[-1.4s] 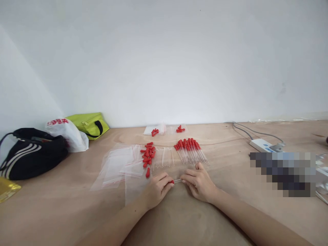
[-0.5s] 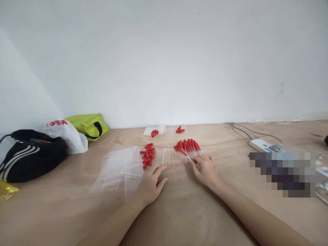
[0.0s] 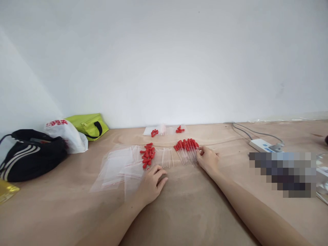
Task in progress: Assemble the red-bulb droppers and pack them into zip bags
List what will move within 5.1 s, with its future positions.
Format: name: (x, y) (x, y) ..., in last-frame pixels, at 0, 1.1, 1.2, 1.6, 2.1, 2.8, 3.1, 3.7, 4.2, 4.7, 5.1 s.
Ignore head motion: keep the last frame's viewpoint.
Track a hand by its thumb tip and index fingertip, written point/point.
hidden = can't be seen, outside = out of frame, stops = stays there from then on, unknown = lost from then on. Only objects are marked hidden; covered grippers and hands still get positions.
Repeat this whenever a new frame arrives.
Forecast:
red-bulb glass dropper: (200, 151) (219, 154) stops
red rubber bulb: hidden (148, 168) (151, 170) (165, 177) (169, 180) (172, 184) (172, 186) (198, 141) hidden hidden hidden
clear glass dropper tube: hidden hidden hidden (177, 165) (180, 179) (179, 183) (178, 185) (204, 149) hidden hidden hidden
red rubber bulb: hidden hidden hidden hidden hidden hidden hidden hidden hidden (143, 164) (153, 165)
left hand: (165, 178)/(167, 177) (148, 170)/(149, 167) (147, 168)/(148, 164) (166, 177)/(168, 179) (172, 181)/(173, 182) (174, 184)/(175, 189) (175, 186)/(174, 191) (158, 171)/(158, 165) (152, 165)/(148, 165) (142, 166)/(144, 163) (151, 168)/(156, 161)
right hand: (198, 151)/(198, 151) (176, 158)/(176, 156) (179, 159)/(177, 156) (184, 171)/(178, 170) (186, 180)/(182, 182) (185, 181)/(183, 186) (182, 182)/(181, 189) (204, 151)/(202, 150) (192, 153)/(191, 154) (172, 156)/(173, 154) (177, 161)/(173, 157)

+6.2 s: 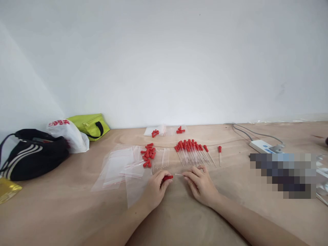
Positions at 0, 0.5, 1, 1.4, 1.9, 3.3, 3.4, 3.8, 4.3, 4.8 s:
red rubber bulb: (168, 178) (172, 181) (172, 181) (173, 182) (172, 178) hidden hidden hidden hidden hidden
red rubber bulb: hidden hidden hidden hidden hidden (144, 160) (149, 160) (168, 176) (171, 176) (174, 180)
clear glass dropper tube: hidden hidden hidden hidden hidden hidden hidden hidden (185, 173) (181, 179)
left hand: (170, 179)/(172, 180) (173, 182)/(177, 182) (174, 181)/(173, 183) (174, 182)/(176, 185) (172, 178)/(175, 176) (146, 162)/(147, 158) (150, 162)/(151, 157) (168, 178)/(170, 179) (172, 177)/(174, 177) (175, 180)/(176, 183)
right hand: (188, 178)/(181, 176) (186, 178)/(180, 181) (185, 179)/(182, 182) (183, 181)/(181, 183) (181, 179)/(181, 182) (171, 157)/(172, 154) (173, 157)/(172, 155) (180, 161)/(176, 154) (191, 174)/(185, 173) (187, 177)/(180, 177)

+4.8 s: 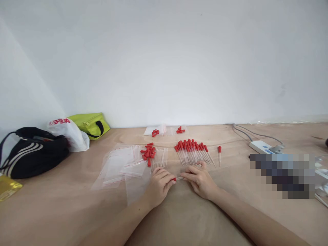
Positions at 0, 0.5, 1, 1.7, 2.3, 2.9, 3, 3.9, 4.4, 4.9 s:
red-bulb glass dropper: (219, 156) (219, 156) (219, 156) (219, 156) (214, 154) (210, 153) hidden hidden hidden hidden
red rubber bulb: (174, 180) (174, 182) (172, 185) (189, 149) (204, 147) hidden hidden hidden hidden hidden
clear glass dropper tube: (180, 178) (180, 180) (178, 184) (197, 156) hidden hidden hidden hidden hidden hidden
red rubber bulb: hidden hidden hidden hidden hidden hidden hidden hidden (152, 140) (163, 176)
clear glass dropper tube: hidden hidden hidden hidden hidden hidden hidden hidden (178, 152) (185, 175)
clear zip bag: (137, 189) (137, 189) (137, 189) (137, 189) (137, 189) (137, 189) (141, 186) (152, 187) (152, 180) (152, 180)
left hand: (175, 179)/(176, 182) (175, 183)/(176, 186) (176, 185)/(176, 188) (164, 172)/(164, 168) (155, 168)/(153, 165) (149, 157)/(147, 151) (150, 153)/(149, 147) (157, 146)/(157, 144) (153, 139)/(154, 138) (167, 178)/(167, 177)
right hand: (186, 176)/(180, 177) (187, 177)/(182, 181) (183, 182)/(180, 186) (202, 160)/(196, 156) (207, 149)/(206, 150) (208, 148)/(209, 147) (200, 151)/(199, 150) (179, 159)/(179, 159) (184, 159)/(181, 155) (197, 177)/(191, 176)

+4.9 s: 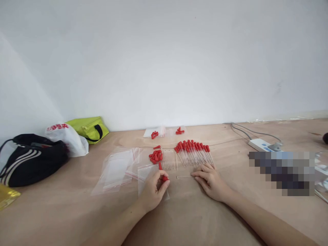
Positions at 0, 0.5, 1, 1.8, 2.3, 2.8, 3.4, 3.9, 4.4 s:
red rubber bulb: (164, 178) (167, 181) (169, 181) (173, 188) (171, 191) (170, 177) (198, 148) hidden hidden
clear glass dropper tube: (186, 177) (183, 177) (179, 179) (180, 186) (178, 190) (179, 177) hidden hidden hidden
left hand: (168, 181)/(168, 180) (169, 184)/(170, 179) (172, 184)/(175, 182) (176, 187)/(177, 192) (178, 190)/(177, 194) (170, 180)/(171, 174) (164, 176)/(161, 175) (162, 171)/(162, 170) (156, 167)/(163, 166)
right hand: (197, 178)/(192, 177) (187, 176)/(182, 175) (186, 180)/(180, 181) (185, 182)/(181, 187) (182, 186)/(181, 194) (184, 179)/(179, 179) (200, 151)/(200, 151) (176, 158)/(178, 161) (180, 159)/(182, 162)

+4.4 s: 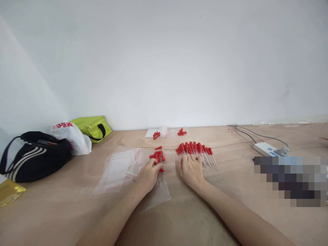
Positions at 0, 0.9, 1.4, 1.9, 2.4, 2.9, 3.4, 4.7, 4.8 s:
red rubber bulb: (161, 170) (171, 179) (173, 186) (172, 189) (176, 166) (201, 150) hidden hidden hidden
clear glass dropper tube: hidden (179, 178) (180, 183) (179, 187) (183, 172) hidden hidden hidden hidden
left hand: (158, 168)/(164, 167) (170, 180)/(176, 179) (174, 185)/(176, 191) (176, 189)/(175, 193) (166, 177)/(167, 168) (162, 176)/(163, 172) (163, 174)/(162, 171) (172, 179)/(175, 180) (173, 180)/(176, 183)
right hand: (182, 161)/(183, 163) (188, 180)/(181, 180) (188, 181)/(180, 183) (184, 185)/(181, 191) (186, 172)/(186, 176) (199, 150)/(200, 151) (175, 159)/(178, 161) (188, 181)/(186, 185) (188, 182)/(185, 186)

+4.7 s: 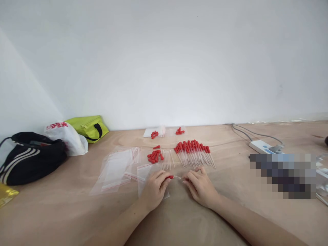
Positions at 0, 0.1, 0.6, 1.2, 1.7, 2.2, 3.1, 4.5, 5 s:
red rubber bulb: (170, 178) (169, 179) (171, 183) (172, 186) (202, 142) (205, 148) hidden hidden hidden
clear glass dropper tube: (179, 178) (179, 179) (178, 181) (177, 185) (206, 150) hidden hidden hidden hidden
red rubber bulb: hidden hidden hidden hidden hidden hidden (152, 160) (173, 180) (176, 186)
left hand: (170, 178)/(174, 179) (171, 179)/(174, 181) (173, 183)/(174, 186) (175, 186)/(175, 190) (160, 174)/(162, 165) (161, 174)/(163, 168) (157, 166)/(157, 162) (174, 180)/(176, 183) (177, 186)/(181, 191)
right hand: (186, 180)/(184, 183) (186, 181)/(184, 184) (189, 181)/(181, 183) (182, 182)/(179, 188) (205, 151)/(205, 153) (205, 151)/(205, 153) (177, 158)/(176, 157) (190, 183)/(185, 183) (190, 183)/(185, 187)

